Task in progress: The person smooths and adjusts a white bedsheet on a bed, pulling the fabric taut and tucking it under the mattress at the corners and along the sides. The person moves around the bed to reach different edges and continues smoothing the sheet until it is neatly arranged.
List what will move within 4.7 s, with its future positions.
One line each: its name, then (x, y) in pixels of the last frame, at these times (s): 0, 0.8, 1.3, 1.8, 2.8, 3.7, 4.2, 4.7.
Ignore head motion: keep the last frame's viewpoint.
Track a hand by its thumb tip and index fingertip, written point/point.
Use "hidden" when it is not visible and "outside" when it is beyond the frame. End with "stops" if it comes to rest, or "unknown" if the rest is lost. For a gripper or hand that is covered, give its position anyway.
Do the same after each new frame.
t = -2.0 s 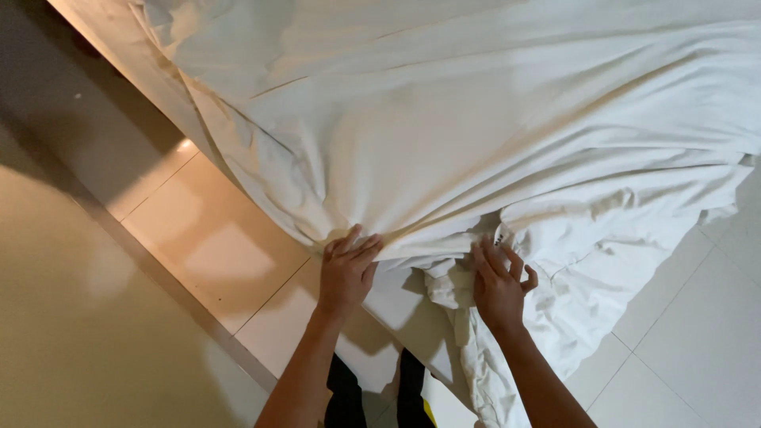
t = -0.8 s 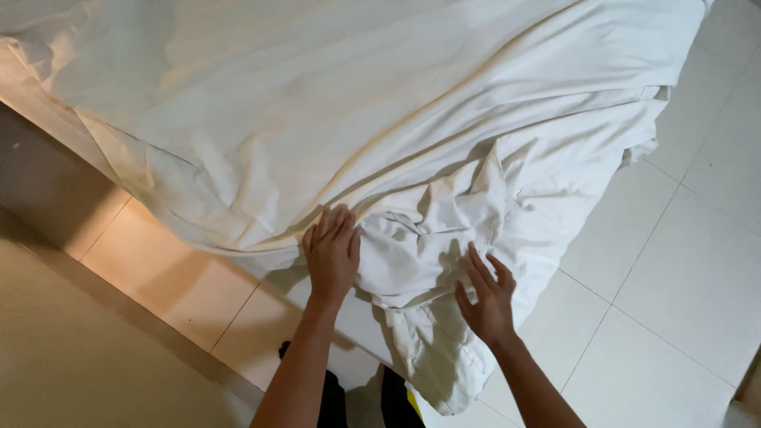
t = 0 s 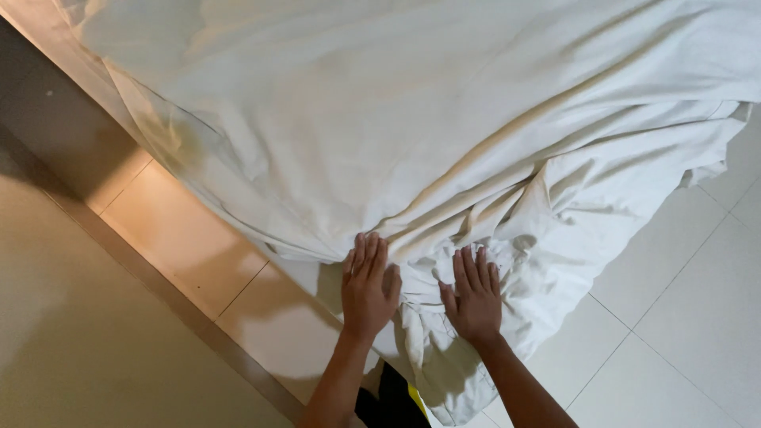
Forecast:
white bedsheet: (392, 113) (423, 156) (422, 149) (449, 151) (467, 182) (464, 179) (465, 204) (456, 219)
left hand: (394, 268)/(383, 239) (425, 277)/(413, 245) (427, 277)/(415, 248) (431, 287)/(413, 256) (383, 403)/(366, 380) (434, 387)/(375, 375) outside/(377, 419) outside
right hand: (445, 285)/(459, 252) (442, 276)/(458, 246) (444, 276)/(461, 247) (438, 284)/(458, 249) (430, 412)/(391, 395) (457, 371)/(452, 339) (463, 409)/(445, 395) outside

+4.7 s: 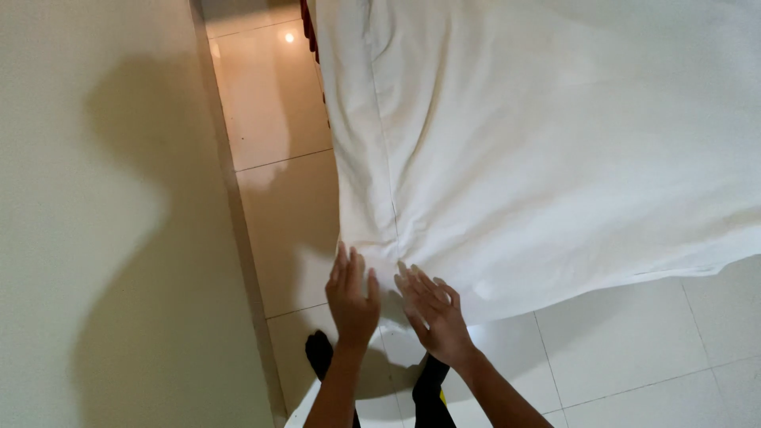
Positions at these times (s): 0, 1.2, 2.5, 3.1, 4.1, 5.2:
white bedsheet: (535, 125) (609, 73) outside stops
left hand: (365, 269)/(352, 253) (393, 334)/(391, 310) (162, 137)/(143, 79) outside outside outside
right hand: (407, 311)/(399, 283) (386, 251)/(393, 228) (440, 219)/(477, 148) (455, 119)/(521, 13) outside outside

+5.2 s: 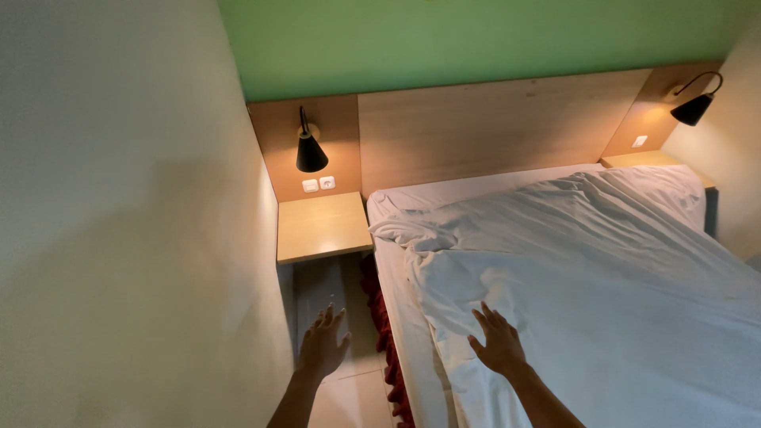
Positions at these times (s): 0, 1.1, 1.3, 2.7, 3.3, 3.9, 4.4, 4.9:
white bedsheet: (583, 303) (583, 303) (583, 303) (468, 207) (445, 194) (419, 199) (415, 194) (427, 200)
left hand: (348, 335)/(341, 309) (352, 240)/(350, 227) (353, 233)/(351, 221) (390, 231)/(391, 219) (368, 210)/(373, 202) (338, 208)/(340, 204) (362, 205)/(360, 198) (358, 213)/(360, 204)
right hand: (470, 337)/(475, 309) (419, 243)/(422, 228) (413, 237)/(416, 224) (406, 227)/(399, 214) (393, 207)/(386, 196) (356, 205)/(352, 196) (376, 204)/(375, 196) (384, 203)/(384, 198)

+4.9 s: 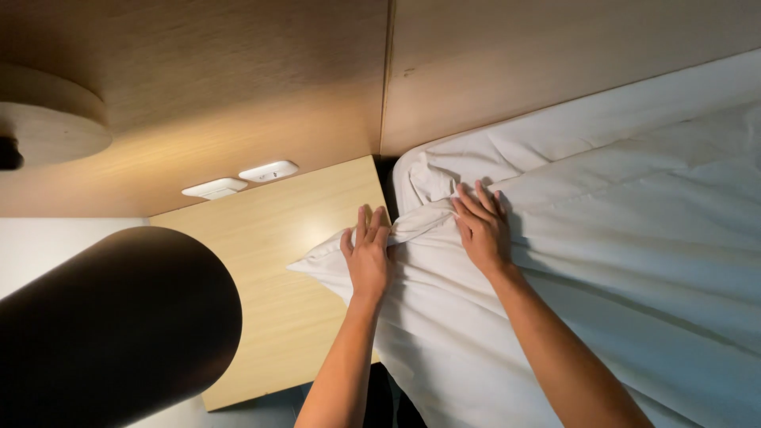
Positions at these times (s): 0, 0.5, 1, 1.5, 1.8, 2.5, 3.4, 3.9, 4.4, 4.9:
white bedsheet: (618, 291) (624, 284) (608, 288) (623, 302) (629, 312) (632, 354) (645, 402) outside outside outside
left hand: (382, 249)/(385, 219) (382, 222)/(381, 192) (400, 305)/(382, 279) (405, 288)/(389, 256) (406, 288)/(390, 254) (396, 320)/(390, 288) (425, 390)/(435, 346) outside outside outside
right hand: (454, 218)/(453, 200) (458, 180)/(451, 167) (423, 275)/(421, 244) (453, 334)/(466, 295) (453, 332)/(468, 296) (467, 390)/(484, 353) (498, 401)/(522, 367) outside outside outside

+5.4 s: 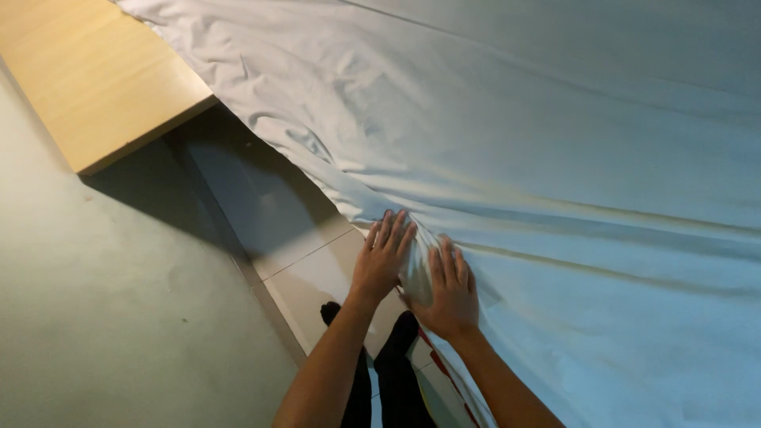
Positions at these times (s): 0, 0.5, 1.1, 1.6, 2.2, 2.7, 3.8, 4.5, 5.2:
white bedsheet: (571, 178) (582, 180) (608, 235) (700, 273) (705, 281) (745, 311) outside outside outside
left hand: (403, 262)/(412, 223) (416, 259)/(414, 217) (388, 300)/(405, 278) (472, 337)/(496, 311) (503, 329)/(526, 296) (516, 345)/(528, 318) (599, 408)/(623, 389) outside outside
right hand: (413, 289)/(434, 249) (431, 292)/(447, 250) (438, 340)/(437, 302) (495, 380)/(526, 329) (542, 371)/(584, 329) (552, 379)/(586, 337) outside/(628, 421) outside outside

